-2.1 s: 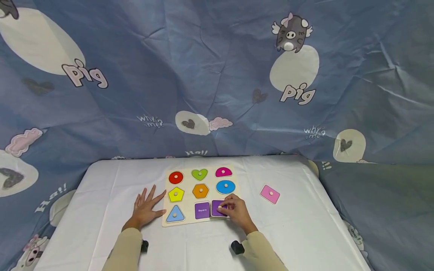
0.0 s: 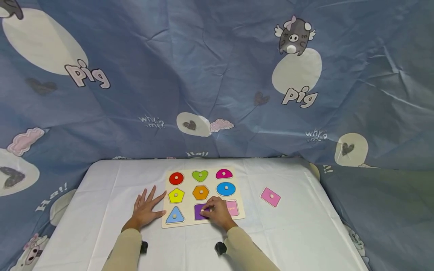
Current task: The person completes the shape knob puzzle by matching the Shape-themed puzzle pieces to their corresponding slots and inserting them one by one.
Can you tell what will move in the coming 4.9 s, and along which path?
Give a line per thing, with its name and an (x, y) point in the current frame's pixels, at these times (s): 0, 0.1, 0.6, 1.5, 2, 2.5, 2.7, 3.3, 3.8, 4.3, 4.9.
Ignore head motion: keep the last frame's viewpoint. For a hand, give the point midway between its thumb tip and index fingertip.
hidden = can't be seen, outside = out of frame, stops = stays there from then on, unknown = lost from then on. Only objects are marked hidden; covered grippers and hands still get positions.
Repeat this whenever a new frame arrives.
pink rectangle puzzle piece: (271, 197) (271, 197) (271, 197) (270, 196) (271, 197) (269, 196) (269, 197) (259, 200) (239, 204) (229, 207) (228, 208)
right hand: (197, 211) (197, 211) (215, 205) (266, 196) (268, 196) (267, 196) (267, 196) (256, 198) (236, 202) (225, 205) (223, 206)

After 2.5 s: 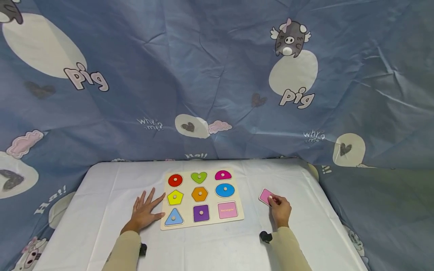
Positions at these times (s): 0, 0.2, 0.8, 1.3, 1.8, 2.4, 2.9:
pink rectangle puzzle piece: (268, 197) (268, 198) (257, 201) (238, 205) (228, 208) (227, 209) hidden
right hand: (266, 197) (266, 197) (255, 199) (234, 203) (224, 206) (222, 208) unknown

